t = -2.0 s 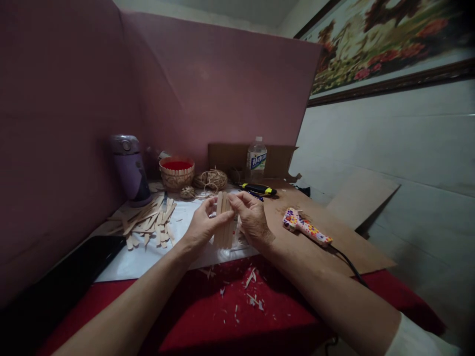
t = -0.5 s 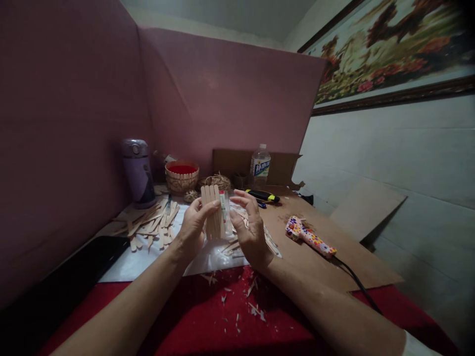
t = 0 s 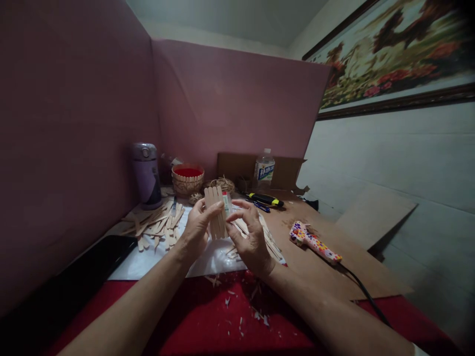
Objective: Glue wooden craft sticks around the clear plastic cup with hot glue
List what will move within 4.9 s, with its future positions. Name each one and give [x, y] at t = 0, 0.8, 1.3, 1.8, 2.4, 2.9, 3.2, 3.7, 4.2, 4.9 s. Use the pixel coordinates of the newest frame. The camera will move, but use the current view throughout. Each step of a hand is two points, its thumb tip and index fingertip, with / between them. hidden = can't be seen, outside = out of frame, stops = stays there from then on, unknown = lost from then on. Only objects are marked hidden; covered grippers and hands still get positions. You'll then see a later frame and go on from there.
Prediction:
right hand: [229, 225]/[228, 223] [228, 218]/[229, 206] stops

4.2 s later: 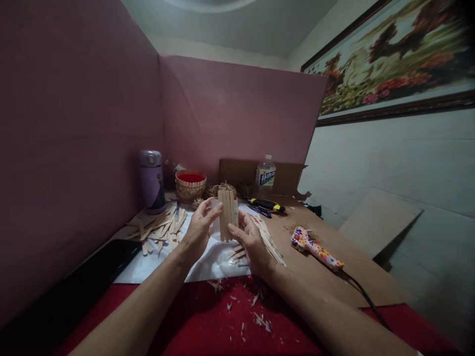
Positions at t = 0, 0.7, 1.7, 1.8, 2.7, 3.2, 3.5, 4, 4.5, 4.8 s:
clear plastic cup with wooden craft sticks: [226, 216] [227, 216] [215, 216] [212, 216] [210, 219] [212, 214] [215, 210] [216, 210] [222, 210] [224, 208]
left hand: [224, 203]/[221, 199] [222, 202]/[223, 200] [216, 215]/[213, 200] [211, 216]/[208, 202] [219, 222]/[209, 207] [219, 210]/[218, 209] [219, 202]/[219, 206] [210, 199]/[222, 203] [213, 202]/[227, 203] [216, 204]/[230, 201]
right hand: [229, 224]/[229, 210] [228, 224]/[229, 210] [238, 216]/[239, 207] [241, 215]/[242, 206] [240, 216]/[236, 213] [233, 226]/[226, 217] [231, 232]/[220, 215] [227, 233]/[223, 211] [225, 232]/[234, 206] [231, 226]/[239, 204]

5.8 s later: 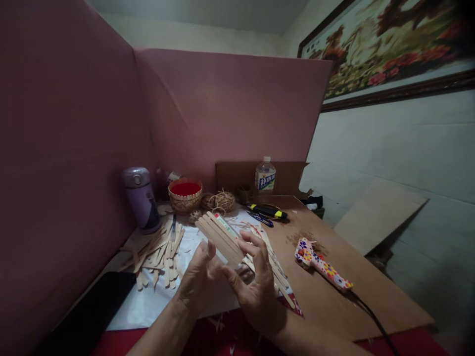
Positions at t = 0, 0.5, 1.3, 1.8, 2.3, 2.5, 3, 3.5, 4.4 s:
clear plastic cup with wooden craft sticks: [221, 240] [226, 250] [226, 255] [231, 261] [236, 270] [237, 270] [240, 269] [229, 258] [227, 255]
left hand: [213, 238]/[224, 221] [229, 242]/[226, 226] [232, 243]/[228, 231] [236, 246]/[237, 236] [244, 255]/[245, 241] [243, 254]/[246, 243] [249, 255]/[247, 242] [235, 244]/[231, 231] [232, 243]/[222, 225]
right hand: [228, 265]/[237, 242] [230, 284]/[230, 241] [241, 265]/[231, 242] [252, 231]/[244, 230] [244, 232]/[245, 238] [244, 231]/[245, 236] [247, 232]/[245, 236] [228, 290]/[232, 219] [236, 264]/[231, 221]

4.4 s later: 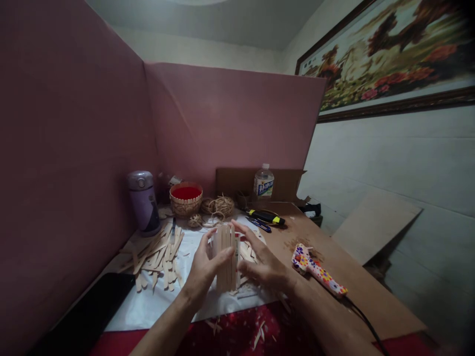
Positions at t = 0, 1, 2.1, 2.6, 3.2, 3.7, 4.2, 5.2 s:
clear plastic cup with wooden craft sticks: [226, 257] [229, 258] [208, 242] [207, 243] [208, 239] [223, 250] [226, 243] [227, 245]
left hand: [231, 246]/[221, 228] [224, 241]/[224, 229] [215, 255]/[206, 230] [212, 257]/[206, 223] [213, 240]/[211, 231] [229, 251]/[216, 227] [213, 235]/[216, 235] [209, 233]/[208, 238]
right hand: [235, 266]/[231, 224] [237, 242]/[233, 240] [238, 244]/[233, 239] [235, 251]/[230, 250] [230, 257]/[226, 249] [217, 279]/[230, 228] [226, 263]/[235, 230] [228, 260]/[236, 233]

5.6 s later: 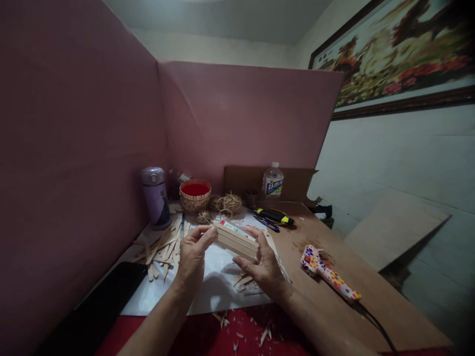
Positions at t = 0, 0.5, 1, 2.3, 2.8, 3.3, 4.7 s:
right hand: [236, 257]/[243, 230] [234, 259]/[242, 231] [244, 243]/[243, 234] [243, 245]/[245, 233] [248, 239]/[248, 229] [249, 240]/[249, 229] [243, 246]/[245, 232]

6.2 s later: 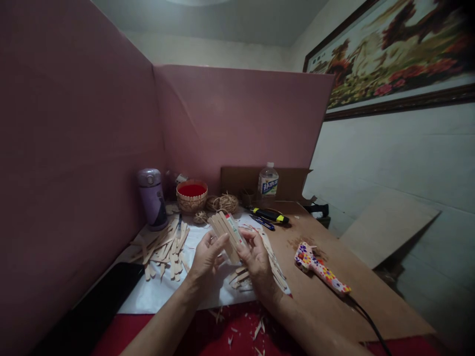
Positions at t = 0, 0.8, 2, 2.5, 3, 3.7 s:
clear plastic cup with wooden craft sticks: [229, 238] [237, 256] [240, 253] stops
left hand: [230, 234]/[226, 226] [241, 247]/[244, 238] [249, 255]/[243, 234] [245, 251]/[248, 240] [247, 251]/[248, 243] [251, 263]/[239, 229]
right hand: [238, 243]/[238, 232] [249, 228]/[247, 235] [251, 227]/[250, 234] [251, 226]/[250, 239] [251, 225]/[252, 238] [253, 224]/[252, 230]

